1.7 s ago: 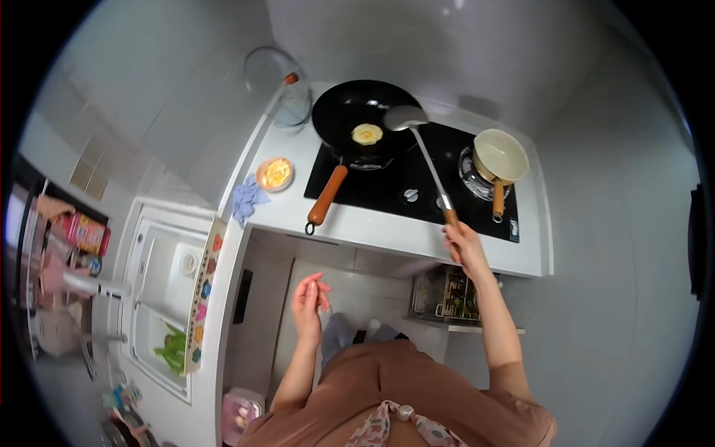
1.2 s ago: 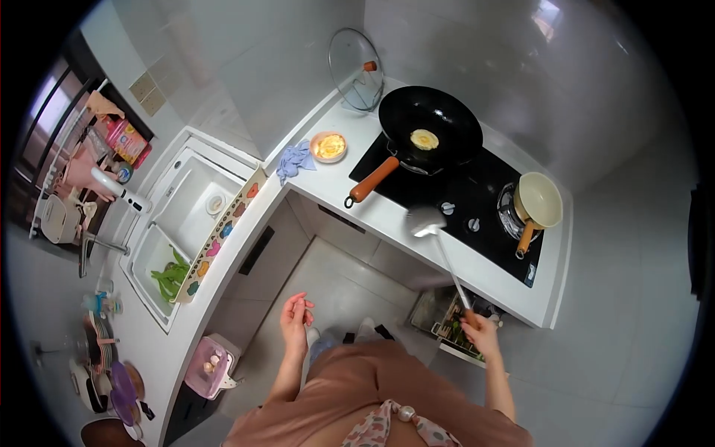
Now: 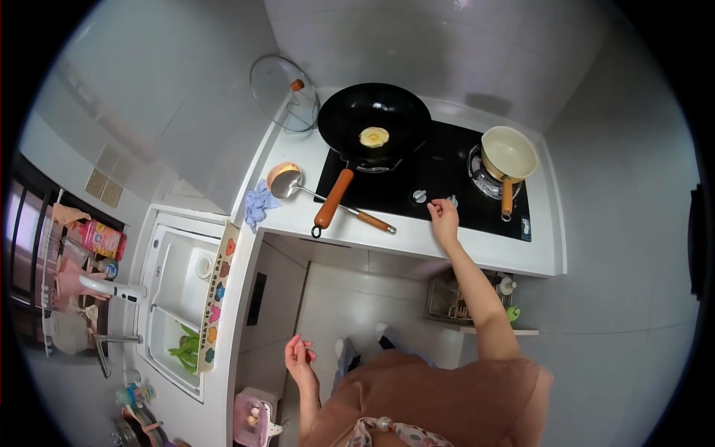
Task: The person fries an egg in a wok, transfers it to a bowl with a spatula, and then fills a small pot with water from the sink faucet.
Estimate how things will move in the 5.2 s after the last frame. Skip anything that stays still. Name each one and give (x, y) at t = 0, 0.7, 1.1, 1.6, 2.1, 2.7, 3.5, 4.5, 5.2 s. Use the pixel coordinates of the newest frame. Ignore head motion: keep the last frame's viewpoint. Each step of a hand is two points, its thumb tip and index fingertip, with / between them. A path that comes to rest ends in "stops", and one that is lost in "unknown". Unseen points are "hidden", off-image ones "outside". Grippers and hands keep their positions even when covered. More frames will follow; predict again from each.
black wok with wooden handle: (374, 123) (374, 123) (374, 123) (372, 123) (389, 104) (375, 127) (372, 121) (357, 109) (361, 109)
fried egg: (374, 136) (374, 136) (374, 136) (374, 136) (391, 122) (374, 144) (359, 146) (395, 139) (378, 148)
left hand: (299, 343)/(300, 335) (260, 305)/(262, 298) (272, 276)/(277, 270) (332, 212)/(337, 201) (356, 215)/(358, 193) (365, 267)/(362, 236) (360, 254)/(358, 226) (344, 233)/(341, 208) (348, 252)/(348, 219)
right hand: (430, 205)/(435, 204) (418, 200)/(423, 189) (397, 196)/(410, 198) (322, 192)/(328, 198) (342, 184)/(346, 190) (344, 229)/(349, 232) (341, 219)/(348, 223) (326, 203)/(334, 206) (328, 215)/(335, 219)

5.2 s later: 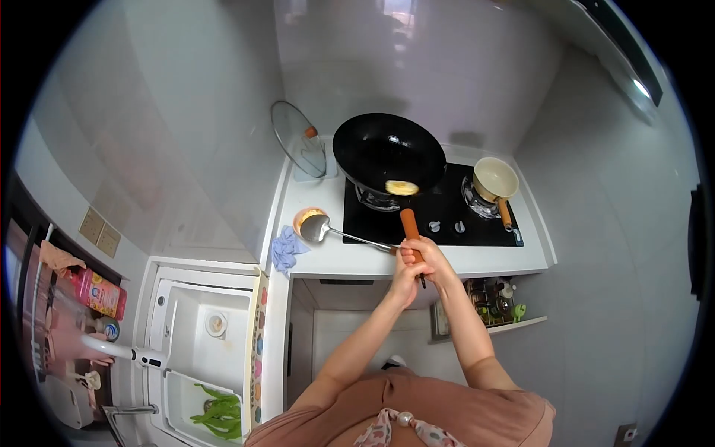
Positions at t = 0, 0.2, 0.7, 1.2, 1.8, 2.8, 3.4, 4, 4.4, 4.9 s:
black wok with wooden handle: (389, 154) (377, 158) (394, 157) (375, 160) (388, 147) (383, 151) (380, 146) (393, 151) (399, 159) (386, 164)
fried egg: (401, 188) (409, 171) (379, 180) (363, 167) (408, 163) (365, 138) (394, 142) (418, 166) (364, 171) (388, 153)
left hand: (429, 269)/(417, 244) (423, 270)/(411, 245) (432, 271)/(420, 245) (424, 273)/(410, 249) (419, 233)/(408, 218) (433, 255)/(419, 231) (424, 245)/(413, 225) (426, 246)/(418, 228) (447, 266)/(434, 242) (434, 266)/(422, 242)
right hand: (404, 242)/(409, 245) (397, 244)/(403, 246) (408, 245)/(412, 247) (398, 247)/(402, 248) (399, 214)/(402, 217) (409, 231)/(413, 235) (400, 225)/(404, 228) (404, 226)/(408, 228) (424, 243)/(426, 246) (412, 244)/(414, 248)

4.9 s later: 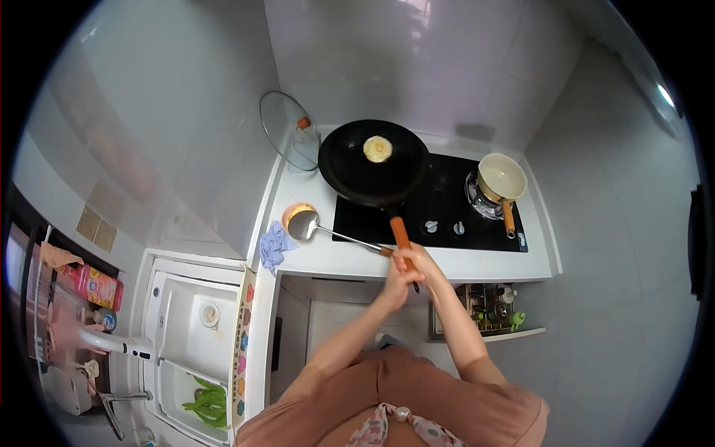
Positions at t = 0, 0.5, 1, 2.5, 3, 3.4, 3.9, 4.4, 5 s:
black wok with wooden handle: (373, 162) (381, 150) (386, 155) (385, 159) (380, 159) (376, 149) (386, 160) (365, 157) (369, 147)
fried egg: (378, 149) (407, 172) (354, 178) (369, 191) (366, 154) (393, 174) (365, 179) (374, 161) (392, 174)
left hand: (420, 277)/(409, 249) (420, 257)/(410, 234) (437, 273)/(424, 245) (424, 272)/(415, 248) (430, 285)/(417, 253) (413, 260)/(404, 234) (433, 289)/(421, 259) (415, 274)/(401, 245) (411, 266)/(399, 236)
right hand: (397, 251)/(400, 255) (395, 231)/(399, 235) (412, 247)/(415, 247) (402, 246)/(407, 248) (406, 256)/(408, 256) (392, 235)/(395, 237) (410, 260)/(412, 261) (390, 248)/(393, 249) (388, 240)/(391, 241)

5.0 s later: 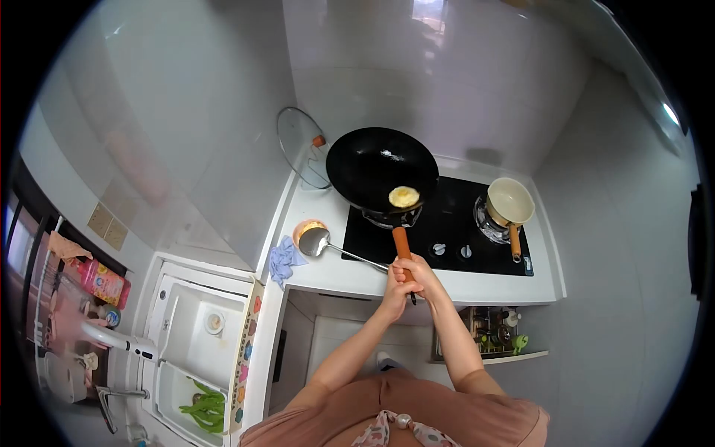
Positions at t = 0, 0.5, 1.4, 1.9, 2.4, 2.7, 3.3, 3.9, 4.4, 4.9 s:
black wok with wooden handle: (382, 170) (389, 184) (402, 181) (376, 181) (389, 177) (385, 188) (389, 179) (400, 174) (397, 184) (399, 179)
fried egg: (403, 197) (358, 198) (385, 214) (362, 169) (422, 191) (368, 183) (408, 170) (427, 197) (371, 199) (400, 192)
left hand: (418, 287)/(407, 257) (429, 314)/(418, 281) (431, 299)/(422, 269) (421, 301)/(409, 272) (427, 291)/(417, 264) (437, 312)/(422, 284) (425, 292)/(417, 265) (424, 281)/(417, 258) (418, 290)/(412, 268) (419, 278)/(415, 269)
right hand: (396, 261)/(400, 262) (408, 286)/(410, 287) (413, 271)/(416, 272) (398, 274)/(399, 274) (406, 265)/(409, 267) (412, 286)/(415, 287) (405, 266)/(407, 267) (406, 255)/(409, 259) (401, 264)/(403, 267) (421, 253)/(426, 257)

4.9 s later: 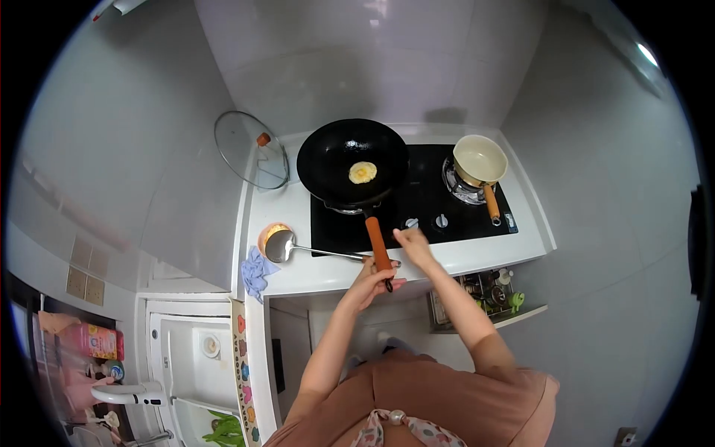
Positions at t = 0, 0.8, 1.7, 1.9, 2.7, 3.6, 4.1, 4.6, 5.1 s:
metal spatula with wooden handle: (322, 251) (321, 252) (326, 232) (401, 162) (380, 178) (364, 176) (336, 212) (299, 235) (297, 226)
fried egg: (362, 172) (362, 172) (362, 172) (362, 172) (337, 168) (323, 156) (286, 194) (275, 234) (277, 234)
left hand: (392, 269)/(387, 257) (384, 279)/(387, 273) (308, 364)/(318, 357) (354, 296)/(357, 292) (378, 272)/(383, 267) (361, 275)/(370, 271) (360, 309)/(369, 300) (314, 355)/(323, 345) (308, 350)/(316, 340)
right hand: (391, 236)/(398, 238) (378, 271)/(380, 248) (414, 277)/(421, 266) (461, 168)/(479, 173) (415, 181)/(427, 187) (401, 193)/(406, 199) (394, 227)/(399, 230) (335, 245)/(343, 235) (330, 234)/(335, 224)

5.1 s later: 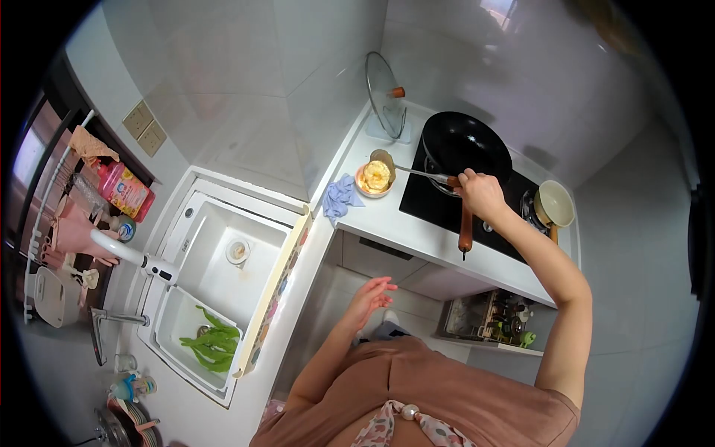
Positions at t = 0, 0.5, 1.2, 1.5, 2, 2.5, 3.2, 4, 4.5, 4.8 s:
metal spatula with wooden handle: (420, 173) (427, 157) (489, 176) (481, 181) (484, 183) (484, 183) (484, 183) (484, 183) hidden hidden
small cream saucepan with wooden handle: (554, 205) (554, 205) (554, 205) (554, 205) (556, 206) (564, 204) (230, 389) (172, 436) (190, 444) outside
white faucet lever: hidden hidden hidden hidden hidden hidden (134, 387) (124, 281) (136, 279) (140, 276)
left hand: (382, 284)/(390, 279) (383, 279)/(390, 274) (400, 274)/(407, 271) (409, 277)/(415, 274) (422, 277)/(426, 274) (456, 315)/(454, 309) (322, 432)/(326, 421) outside outside outside
right hand: (458, 190)/(467, 184) (466, 177)/(473, 172) (501, 200)/(500, 210) (498, 196)/(493, 207) (557, 233)/(568, 246) (557, 256)/(559, 258) outside/(316, 433) (139, 289)/(140, 283) (148, 283)/(144, 278) (142, 280)/(141, 275)

